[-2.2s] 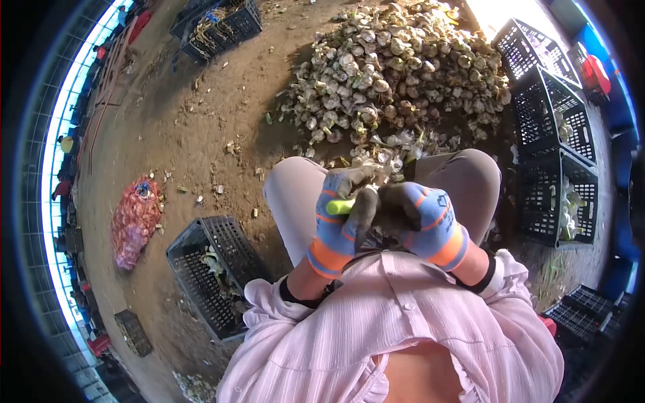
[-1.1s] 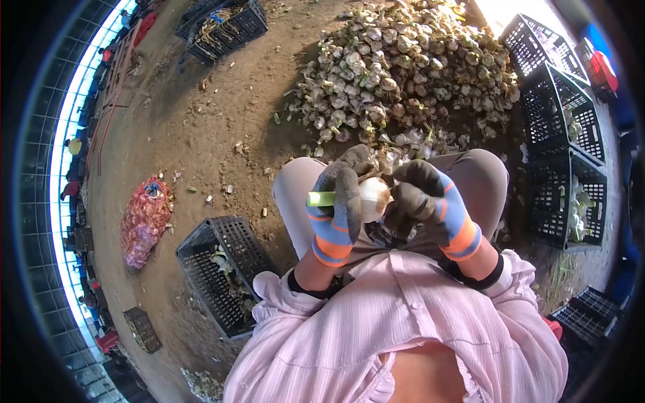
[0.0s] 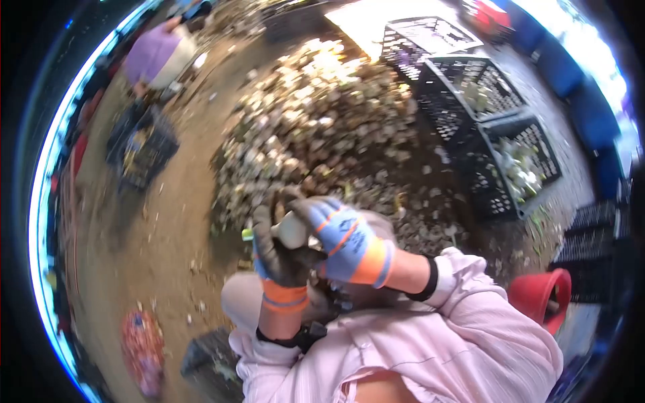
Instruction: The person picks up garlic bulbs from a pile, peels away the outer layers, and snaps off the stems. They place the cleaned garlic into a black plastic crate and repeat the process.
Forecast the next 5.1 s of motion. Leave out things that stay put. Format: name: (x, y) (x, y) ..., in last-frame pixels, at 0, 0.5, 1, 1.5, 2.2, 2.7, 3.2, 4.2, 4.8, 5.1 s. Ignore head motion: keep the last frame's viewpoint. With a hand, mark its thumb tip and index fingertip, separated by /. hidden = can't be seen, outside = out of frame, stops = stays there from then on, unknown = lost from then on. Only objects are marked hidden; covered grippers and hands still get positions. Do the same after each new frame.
garlic bulb with green stem: (290, 230) (444, 118) hidden hidden hidden hidden hidden hidden hidden hidden
garlic bulb with green stem: hidden hidden hidden (321, 165) (290, 276) (274, 302) (271, 293) (272, 312) (280, 304) (278, 292)
left hand: (258, 217)/(271, 191) (310, 199)/(310, 196) (321, 190)/(319, 196) (340, 181)/(315, 144) (268, 273)/(291, 240) (259, 305)/(278, 279) (273, 307)/(269, 277) (262, 308)/(268, 294) (255, 295)/(269, 273) (268, 291)/(260, 268)
right hand: (309, 258)/(297, 205) (452, 118)/(440, 119) (338, 173)/(335, 154) (337, 146)/(333, 153) (312, 272)/(304, 257) (301, 294)/(289, 277) (305, 309)/(298, 304) (292, 306)/(289, 299) (320, 263)/(319, 266) (298, 296)/(290, 271)

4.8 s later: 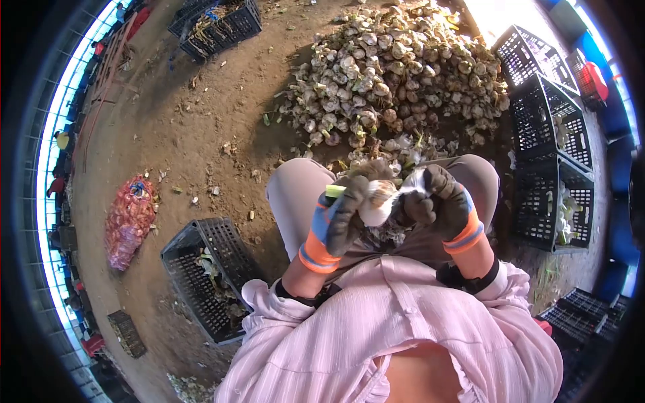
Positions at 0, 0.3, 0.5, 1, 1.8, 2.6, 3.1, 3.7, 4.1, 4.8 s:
garlic bulb with green stem: (375, 203) (382, 187) (387, 189) (375, 171) (570, 171) hidden hidden hidden hidden hidden
garlic bulb with green stem: hidden hidden hidden hidden hidden (439, 95) (437, 158) (393, 190) (376, 182) (384, 211)
left hand: (353, 179)/(376, 164) (373, 181)/(369, 152) (380, 178)/(376, 147) (352, 154)/(362, 120) (420, 119)/(405, 107) (441, 92)/(429, 78) (424, 138)/(436, 132) (398, 201)/(394, 158) (386, 194)/(378, 158) (414, 229)/(365, 172)
right hand: (435, 178)/(432, 181) (408, 200)/(406, 170) (415, 182)/(406, 177) (429, 166)/(432, 143) (573, 177)/(569, 157) (463, 91)/(447, 88) (472, 167)/(452, 151) (421, 190)/(424, 171) (436, 196)/(419, 168) (418, 223)/(399, 186)

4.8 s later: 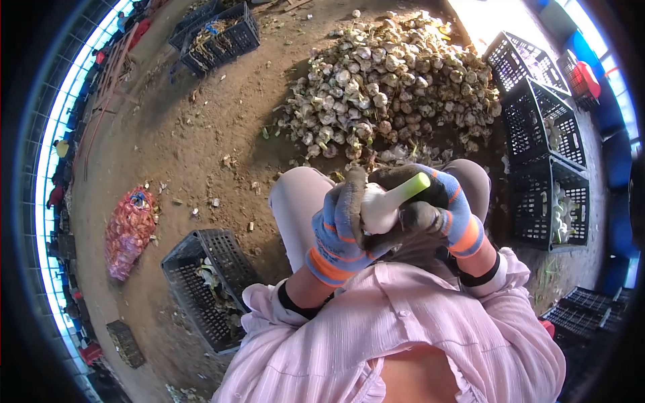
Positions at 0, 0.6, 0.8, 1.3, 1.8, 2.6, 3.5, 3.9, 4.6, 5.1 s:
garlic bulb with green stem: (377, 209) (377, 208) (382, 172) (395, 187) (341, 183) (364, 214) (384, 196) (374, 157) hidden hidden
left hand: (406, 227)/(358, 174) (389, 225)/(386, 184) (372, 185)/(388, 167) (386, 214)/(387, 168) (301, 156)/(354, 159) (365, 203)/(367, 185) (366, 171)/(375, 172) (341, 127)/(372, 115) (356, 69)/(358, 88) (390, 79)/(377, 80)
right hand: (407, 216)/(390, 185) (410, 208)/(401, 192) (407, 199)/(404, 186) (429, 204)/(418, 181) (454, 151)/(446, 142) (389, 211)/(392, 202) (406, 210)/(407, 196) (444, 143)/(449, 117) (476, 108)/(474, 103) (404, 92)/(403, 90)

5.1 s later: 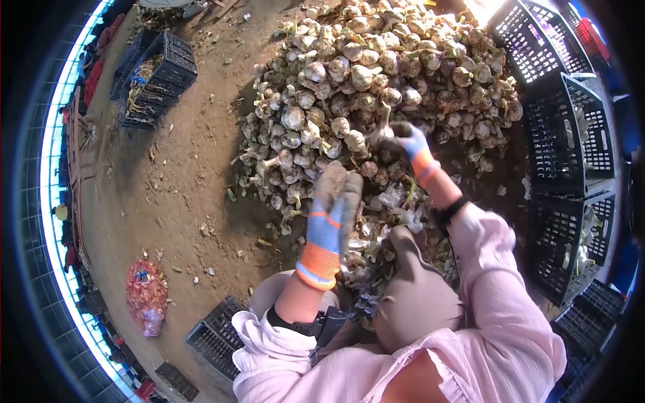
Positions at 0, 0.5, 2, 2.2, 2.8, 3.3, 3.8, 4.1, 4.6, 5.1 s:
garlic bulb with green stem: (382, 135) outside outside outside outside outside outside outside outside outside
left hand: (352, 189)/(334, 164) outside/(419, 384) outside outside outside/(322, 397) outside/(352, 395) outside/(348, 400) outside outside outside
right hand: (387, 135)/(385, 127) outside/(415, 402) outside (405, 382)/(400, 365) outside outside outside outside outside outside

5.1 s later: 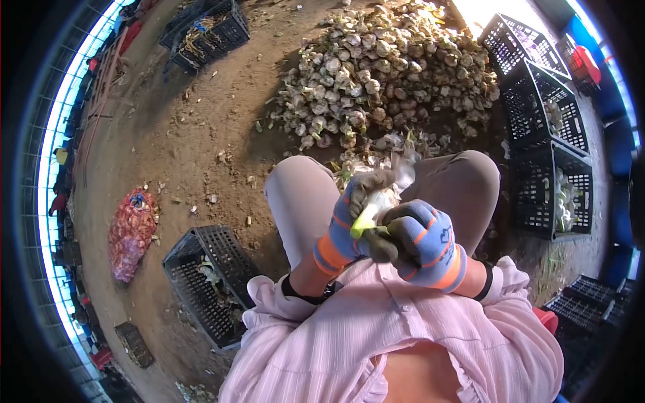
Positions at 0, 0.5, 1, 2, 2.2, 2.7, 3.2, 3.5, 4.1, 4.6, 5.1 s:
garlic bulb with green stem: (380, 201) (369, 212) (359, 208) (343, 197) (342, 187) (559, 98) hidden hidden hidden hidden hidden
purplish garlic bulb with green stem: hidden hidden hidden hidden hidden hidden hidden (395, 105) (392, 165) (372, 214) (379, 202)
left hand: (393, 250)/(380, 176) (355, 197)/(364, 163) (334, 183)/(371, 178) (314, 170)/(346, 148) (319, 169)/(341, 142) (353, 61)/(370, 63) (327, 54)/(348, 55) (360, 58)/(359, 64) (421, 192)/(382, 127) (370, 202)/(378, 185) (382, 207)/(377, 177)
right hand: (392, 244)/(391, 232) (395, 222)/(386, 187) (383, 208)/(378, 197) (402, 208)/(407, 175) (389, 207)/(398, 155) (560, 103)/(547, 97) (403, 116)/(409, 125) (394, 107)/(396, 100) (422, 164)/(417, 148) (398, 219)/(397, 206) (414, 189)/(414, 179)

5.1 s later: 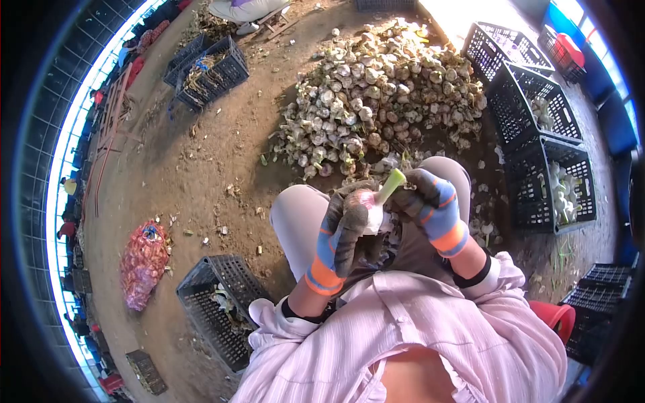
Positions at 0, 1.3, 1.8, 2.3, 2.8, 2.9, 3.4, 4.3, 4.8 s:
purplish garlic bulb with green stem: (365, 211) (386, 197) (370, 199) (363, 202) (366, 215) (368, 218) (366, 215) (354, 214) (355, 221)
left hand: (366, 214)/(363, 190) (392, 186)/(377, 166) (380, 198)/(374, 180) (365, 203)/(363, 193) (368, 217)/(367, 203) (371, 214)/(370, 205) (372, 247)/(376, 194) (341, 195)/(357, 190) (359, 215)/(356, 196)
right hand: (394, 196)/(394, 188) (408, 187)/(400, 183) (418, 204)/(407, 192) (387, 219)/(384, 185) (389, 223)/(384, 204) (397, 222)/(389, 208) (390, 221)/(384, 208) (373, 225)/(376, 185) (372, 228)/(369, 212)

